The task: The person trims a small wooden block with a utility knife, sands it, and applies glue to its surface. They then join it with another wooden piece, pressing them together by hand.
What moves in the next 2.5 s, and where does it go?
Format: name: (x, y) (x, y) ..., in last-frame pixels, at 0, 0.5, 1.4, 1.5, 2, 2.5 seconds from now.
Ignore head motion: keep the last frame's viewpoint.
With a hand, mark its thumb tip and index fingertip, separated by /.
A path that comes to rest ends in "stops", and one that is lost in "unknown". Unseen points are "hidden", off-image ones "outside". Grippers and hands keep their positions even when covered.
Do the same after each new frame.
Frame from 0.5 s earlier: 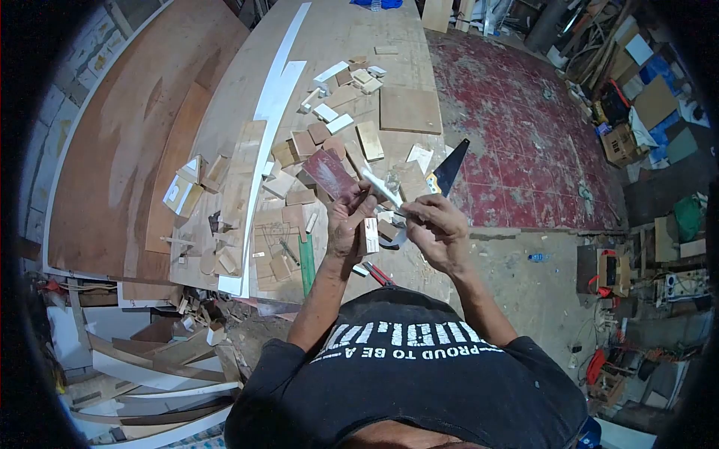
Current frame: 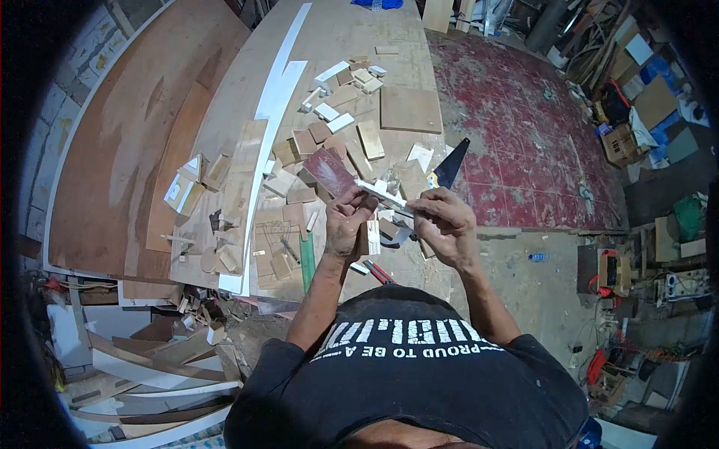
small wooden block: (372, 236) (363, 237) (352, 241) (350, 242) stops
utility knife with long pale blade: (385, 198) (389, 200) (382, 194) (394, 189) (373, 207) (377, 194)
left hand: (375, 203)/(374, 187) (366, 205)/(370, 186) (358, 200)/(368, 186) (353, 203)/(368, 188) (350, 201)/(361, 182) (350, 210)/(364, 187)
right hand: (419, 220)/(411, 204) (421, 221)/(412, 205) (419, 221)/(410, 205) (421, 218)/(413, 201) (404, 235)/(397, 216) (417, 211)/(407, 197)

